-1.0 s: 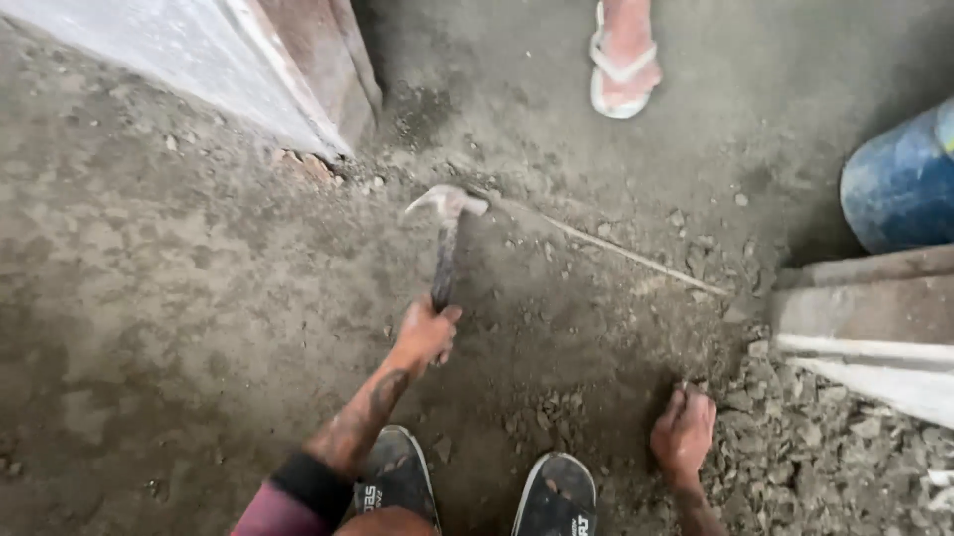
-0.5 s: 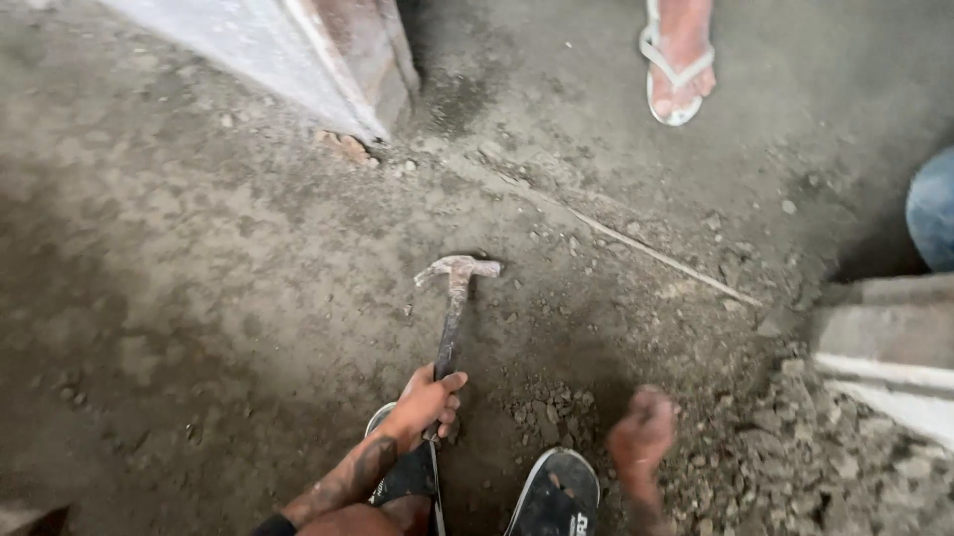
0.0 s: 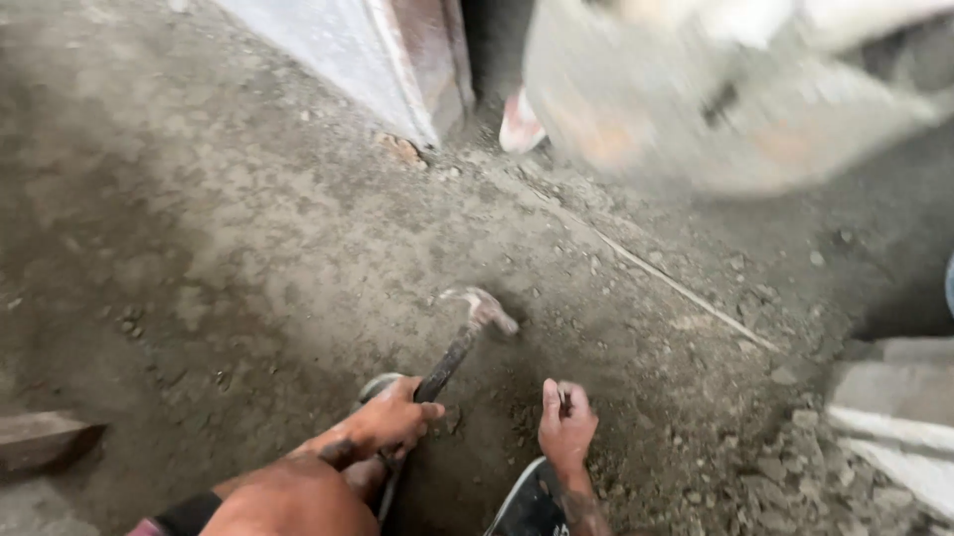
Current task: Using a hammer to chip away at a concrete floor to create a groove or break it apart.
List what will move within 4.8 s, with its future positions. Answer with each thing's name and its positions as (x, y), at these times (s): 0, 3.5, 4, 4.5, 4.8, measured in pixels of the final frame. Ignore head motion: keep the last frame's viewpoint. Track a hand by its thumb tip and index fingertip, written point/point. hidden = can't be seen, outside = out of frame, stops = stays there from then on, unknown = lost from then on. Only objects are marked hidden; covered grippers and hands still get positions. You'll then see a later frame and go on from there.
claw hammer: (452, 360) (582, 174) (570, 196) (571, 136) (541, 159)
small dark metal nail: (565, 400) hidden hidden hidden (631, 230)
left hand: (441, 405)/(427, 405) (546, 187)/(522, 210) (542, 201)/(518, 223) (548, 170)/(520, 185) (510, 189)/(488, 209)

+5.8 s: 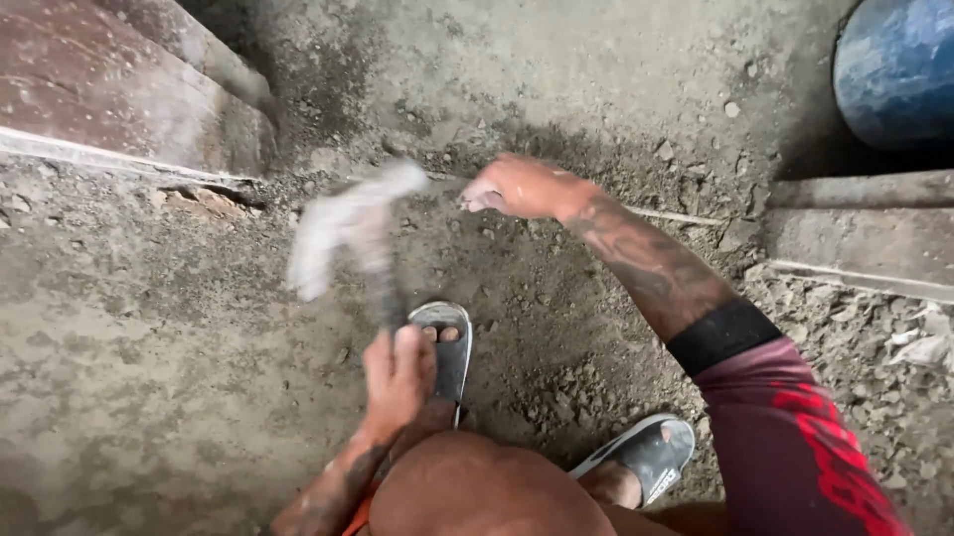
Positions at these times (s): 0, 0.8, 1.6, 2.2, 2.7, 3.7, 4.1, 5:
claw hammer: (376, 271) (377, 266) (436, 257) (439, 260) (396, 254) (387, 248) (425, 157) (446, 193)
small dark metal nail: hidden hidden hidden hidden (573, 216) (561, 209) (528, 189) (519, 198)
left hand: (412, 326)/(424, 360) (405, 316)/(424, 351) (429, 302)/(439, 340) (438, 314)/(441, 348) (410, 308)/(407, 345) (391, 303)/(388, 329) (414, 225)/(398, 267) (418, 250)/(398, 259)
right hand: (475, 202)/(461, 209) (473, 210)/(470, 209) (499, 207)/(500, 207) (545, 202)/(553, 216) (546, 202)/(546, 212) (528, 210)/(531, 208) (505, 196)/(512, 201) (500, 209)/(515, 222)

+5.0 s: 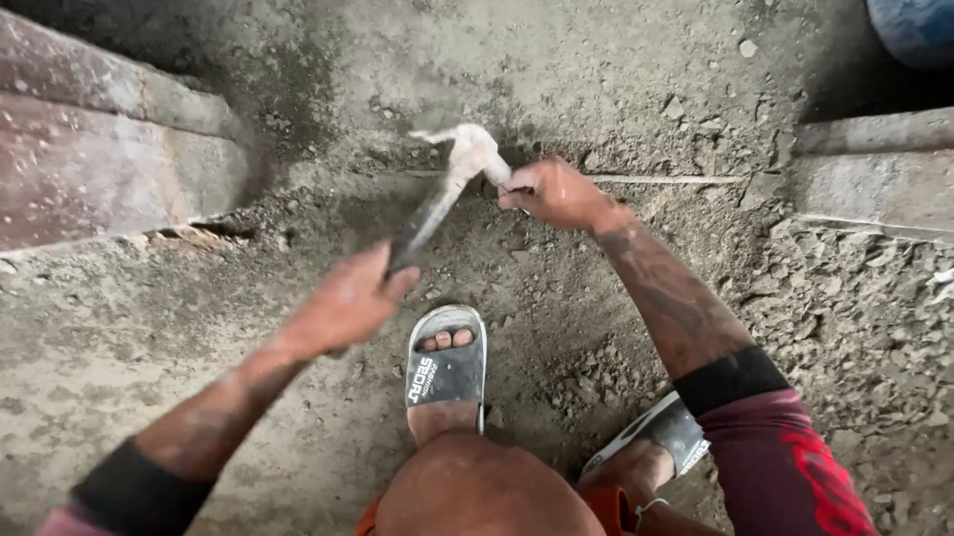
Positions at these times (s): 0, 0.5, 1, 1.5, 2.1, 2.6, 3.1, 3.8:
claw hammer: (438, 208) (396, 190) (431, 227) (382, 195) (420, 223) (454, 252) (456, 252) (461, 264)
small dark metal nail: (519, 189) (519, 194) (518, 195) (524, 197) (528, 204) (534, 208) (543, 215) (553, 221)
left hand: (416, 278)/(397, 284) (428, 273)/(414, 303) (436, 299)/(417, 315) (425, 275)/(427, 322) (438, 297)/(434, 330) (458, 314)/(454, 337) (460, 317)/(456, 343) (471, 329)/(468, 356)
right hand: (500, 203)/(518, 214) (506, 211)/(523, 216) (506, 211)/(514, 214) (513, 214)/(515, 220) (516, 217)/(516, 218) (532, 226)/(527, 225) (537, 227)/(534, 223) (549, 237)/(546, 232)

